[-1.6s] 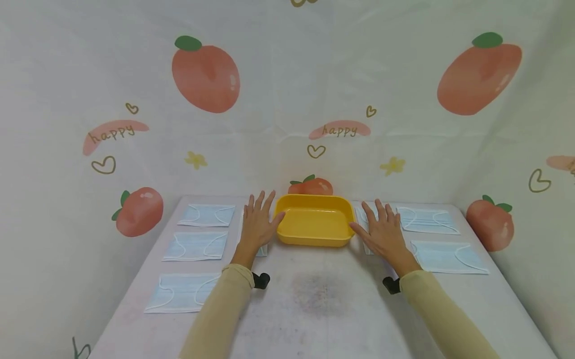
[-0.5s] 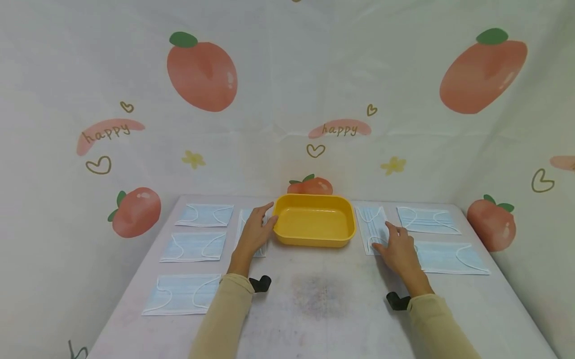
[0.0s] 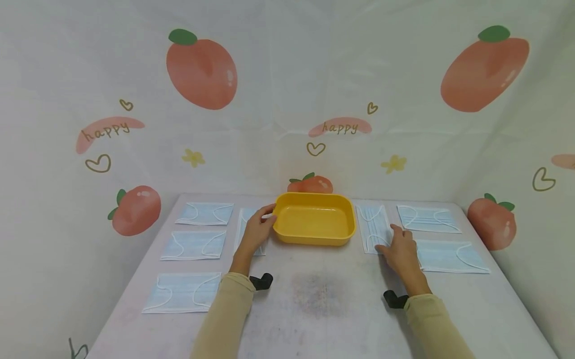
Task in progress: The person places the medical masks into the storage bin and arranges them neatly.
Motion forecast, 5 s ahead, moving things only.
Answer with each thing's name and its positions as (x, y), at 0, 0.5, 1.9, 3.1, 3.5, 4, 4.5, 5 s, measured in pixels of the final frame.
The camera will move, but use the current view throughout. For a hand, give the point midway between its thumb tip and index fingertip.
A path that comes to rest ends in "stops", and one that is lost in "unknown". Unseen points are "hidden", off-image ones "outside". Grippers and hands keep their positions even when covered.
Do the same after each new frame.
light blue medical mask: (375, 228) (375, 228) (378, 219) (384, 200) (370, 197) (354, 194) (341, 194) (333, 196)
right hand: (385, 239) (385, 243) (400, 227) (412, 204) (399, 196) (382, 188) (369, 183) (358, 185)

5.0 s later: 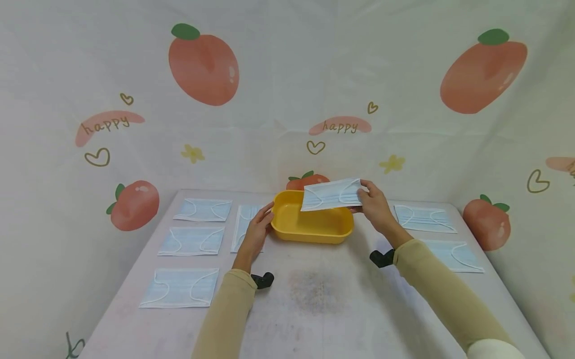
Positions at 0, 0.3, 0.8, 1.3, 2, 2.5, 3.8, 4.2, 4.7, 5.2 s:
light blue medical mask: (332, 194) (325, 198) (316, 203) (306, 209) (304, 214) (304, 220) stops
right hand: (357, 184) (349, 187) (336, 192) (326, 196) (319, 202) (315, 206) (333, 220) unknown

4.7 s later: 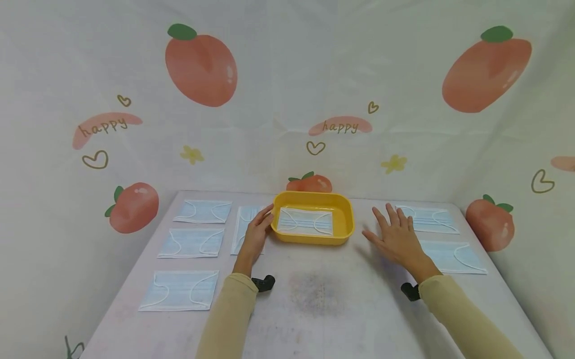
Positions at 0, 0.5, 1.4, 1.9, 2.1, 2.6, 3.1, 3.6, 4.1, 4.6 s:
light blue medical mask: (448, 256) (448, 256) (448, 256) (448, 256) (448, 256) (444, 257) (440, 256) (439, 255) (439, 257) (434, 256)
right hand: (368, 221) (388, 224) (424, 237) (441, 243) (447, 248) (456, 252) (461, 256) (461, 258) (470, 255) (471, 252)

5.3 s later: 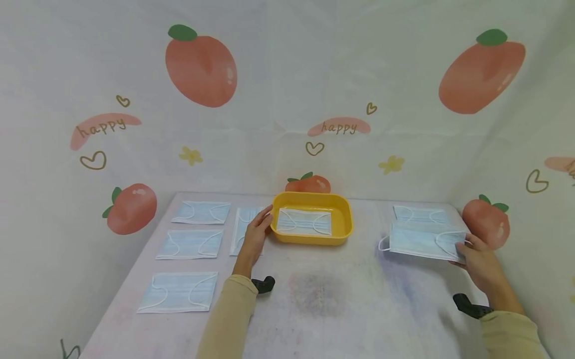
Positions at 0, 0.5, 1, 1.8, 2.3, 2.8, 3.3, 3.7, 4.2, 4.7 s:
light blue medical mask: (428, 241) (422, 228) (412, 217) (380, 203) (361, 201) (347, 199) (333, 201) (321, 204) (311, 207) (303, 210)
right hand: (460, 237) (451, 224) (438, 213) (407, 200) (391, 197) (376, 194) (359, 194) (345, 197) (333, 199) (324, 202)

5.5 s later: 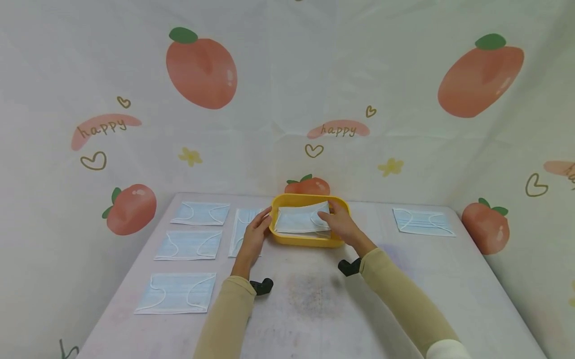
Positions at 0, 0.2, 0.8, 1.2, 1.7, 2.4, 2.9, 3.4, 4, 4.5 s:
right hand: (320, 207) (321, 206) (320, 207) (324, 209) (337, 209) (362, 205) (378, 209) (398, 211) (425, 221) (437, 226)

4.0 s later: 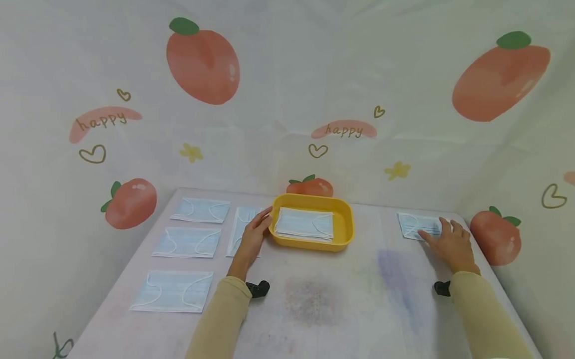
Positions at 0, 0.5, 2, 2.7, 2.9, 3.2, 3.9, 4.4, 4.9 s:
light blue medical mask: (428, 226) (429, 228) (424, 231) (420, 233) (418, 233) (416, 236) (413, 232) (414, 228) (411, 217)
right hand: (432, 227) (444, 234) (442, 236) (446, 234) (447, 233) (447, 234) (444, 231) (443, 226) (440, 214)

